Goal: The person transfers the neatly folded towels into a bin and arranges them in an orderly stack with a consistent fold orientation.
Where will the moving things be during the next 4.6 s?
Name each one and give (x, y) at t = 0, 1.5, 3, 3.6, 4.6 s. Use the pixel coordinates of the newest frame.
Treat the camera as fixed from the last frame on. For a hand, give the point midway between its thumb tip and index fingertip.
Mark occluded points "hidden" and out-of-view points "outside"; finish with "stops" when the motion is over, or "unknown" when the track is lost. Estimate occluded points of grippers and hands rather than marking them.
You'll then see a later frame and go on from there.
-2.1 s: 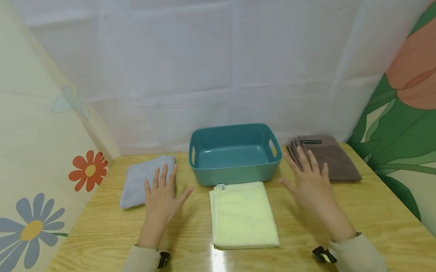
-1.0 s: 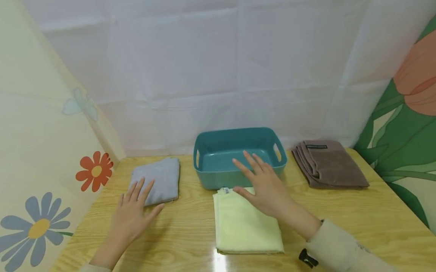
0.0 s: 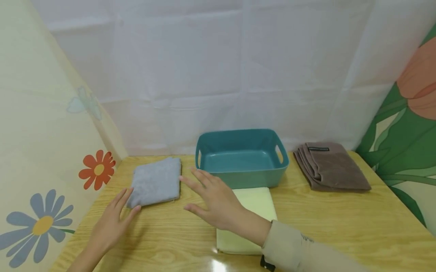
light blue folded towel: (156, 182) (155, 181) (155, 184) (155, 187) (150, 190)
left hand: (138, 198) (137, 189) (138, 196) (142, 200) (135, 201)
right hand: (184, 193) (166, 180) (177, 186) (177, 188) (173, 189)

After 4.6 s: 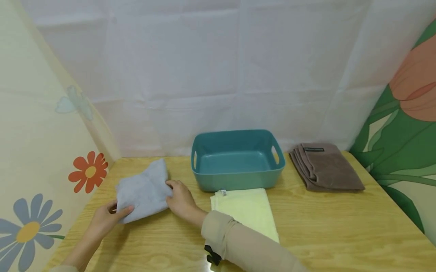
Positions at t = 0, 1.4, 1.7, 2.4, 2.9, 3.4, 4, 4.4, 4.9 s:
light blue folded towel: (144, 193) (150, 213) (157, 216) (172, 222) (187, 226) (202, 224) (217, 224) (223, 223) (227, 215)
left hand: (129, 204) (138, 221) (143, 227) (159, 233) (171, 238) (187, 239) (201, 238) (207, 237) (211, 227)
right hand: (168, 191) (174, 215) (180, 220) (198, 230) (212, 235) (230, 237) (246, 239) (254, 239) (260, 231)

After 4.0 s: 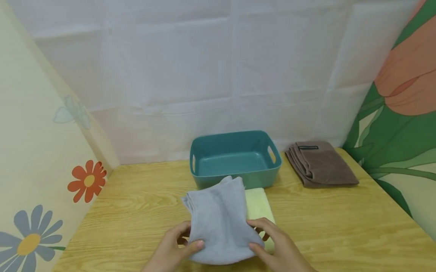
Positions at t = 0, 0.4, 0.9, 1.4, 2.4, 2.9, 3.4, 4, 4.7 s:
light blue folded towel: (221, 223) (226, 221) (230, 213) (233, 198) (231, 176) (230, 167) (228, 160) (225, 151) (227, 150)
left hand: (206, 238) (212, 236) (215, 226) (218, 213) (217, 191) (216, 181) (216, 173) (215, 161) (216, 157)
right hand: (250, 236) (257, 235) (263, 226) (266, 212) (264, 187) (262, 176) (258, 166) (255, 156) (253, 154)

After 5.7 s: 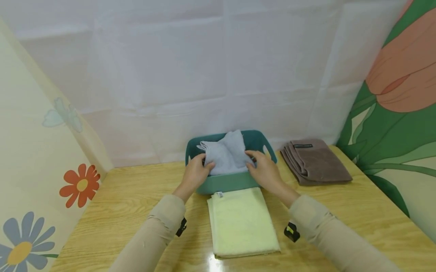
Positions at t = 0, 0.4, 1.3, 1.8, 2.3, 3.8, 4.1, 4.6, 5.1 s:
light blue folded towel: (226, 156) (225, 164) stops
left hand: (215, 161) (214, 158) (211, 164) (211, 179) (211, 200) (216, 240) (216, 240) (221, 238) (232, 240)
right hand: (249, 159) (250, 158) (254, 165) (258, 177) (265, 193) (279, 226) (279, 229) (274, 232) (276, 228)

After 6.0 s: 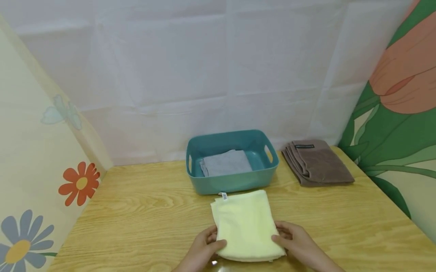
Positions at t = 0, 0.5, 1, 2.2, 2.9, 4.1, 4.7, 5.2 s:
pale yellow folded towel: (246, 227) (245, 228) (247, 227) (245, 214) (246, 206) (238, 183) (236, 176) (233, 171)
left hand: (226, 237) (228, 236) (229, 239) (222, 233) (221, 222) (215, 194) (213, 184) (210, 177)
right hand: (276, 232) (274, 231) (277, 229) (280, 219) (282, 208) (273, 179) (269, 171) (266, 165)

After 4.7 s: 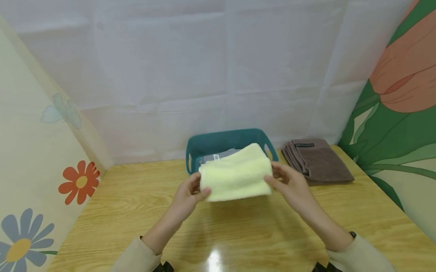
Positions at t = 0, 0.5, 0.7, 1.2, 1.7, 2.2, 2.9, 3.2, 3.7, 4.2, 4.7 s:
pale yellow folded towel: (236, 175) (232, 170) (232, 167) (231, 161) (232, 156) (232, 154) (232, 152) (231, 152) (230, 158) (233, 164) (233, 164)
left hand: (213, 183) (210, 176) (210, 171) (209, 163) (212, 157) (212, 153) (213, 152) (212, 151) (211, 157) (211, 153) (222, 154)
right hand: (269, 170) (266, 164) (265, 161) (264, 155) (263, 151) (263, 147) (260, 146) (259, 148) (257, 153) (259, 147) (268, 147)

